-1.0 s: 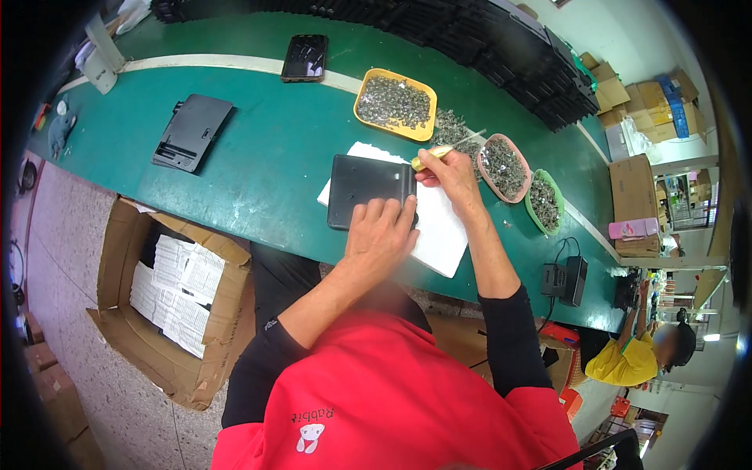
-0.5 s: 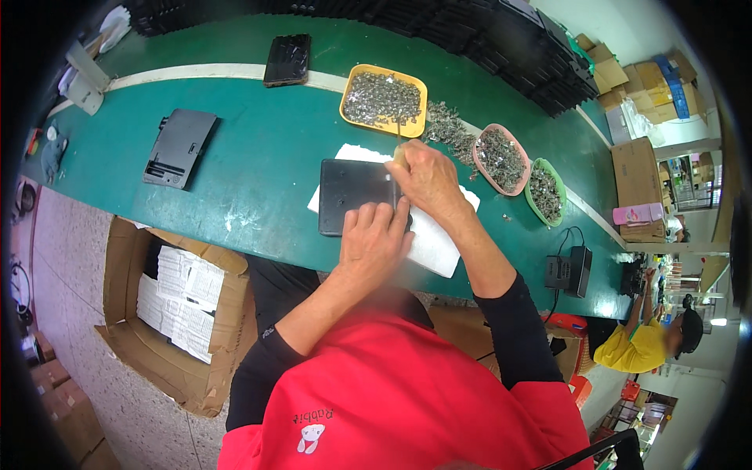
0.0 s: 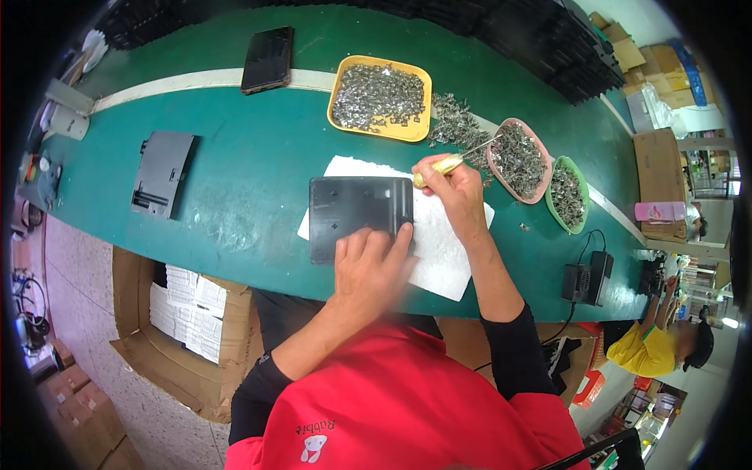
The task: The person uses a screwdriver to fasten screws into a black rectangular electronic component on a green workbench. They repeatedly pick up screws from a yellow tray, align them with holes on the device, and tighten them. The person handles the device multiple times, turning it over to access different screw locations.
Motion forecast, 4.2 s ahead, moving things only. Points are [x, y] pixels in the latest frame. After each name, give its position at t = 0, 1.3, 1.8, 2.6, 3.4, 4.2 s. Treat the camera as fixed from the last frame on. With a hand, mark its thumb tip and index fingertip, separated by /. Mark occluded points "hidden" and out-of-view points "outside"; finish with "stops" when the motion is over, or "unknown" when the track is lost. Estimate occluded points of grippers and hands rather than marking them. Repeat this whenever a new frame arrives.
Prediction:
black rectangular plastic device cover: [361, 220] [408, 281] [410, 273] [392, 260] stops
yellow-handled screwdriver: [454, 161] [436, 207] [433, 198] [397, 213] stops
left hand: [411, 258]/[411, 227] [352, 262]/[369, 246] [364, 256]/[376, 237] [360, 235]/[347, 201] [365, 234]/[357, 202] [367, 235]/[358, 202]
right hand: [423, 166]/[419, 169] [414, 233]/[417, 232] [415, 213]/[418, 214] [416, 229]/[401, 207] [426, 232]/[406, 208] [432, 228]/[408, 204]

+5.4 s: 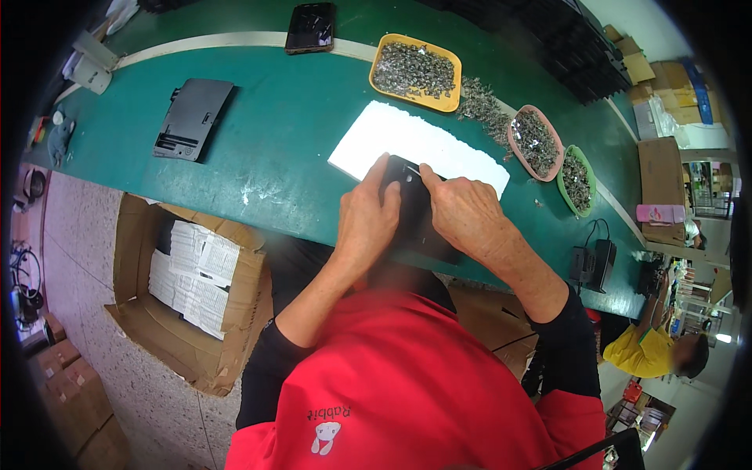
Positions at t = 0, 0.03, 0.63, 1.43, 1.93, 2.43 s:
right hand: [441, 202]/[433, 171] [440, 203]/[433, 172] [441, 204]/[437, 179] [440, 184]/[440, 185] [441, 182]/[437, 181] [435, 183]/[430, 175]

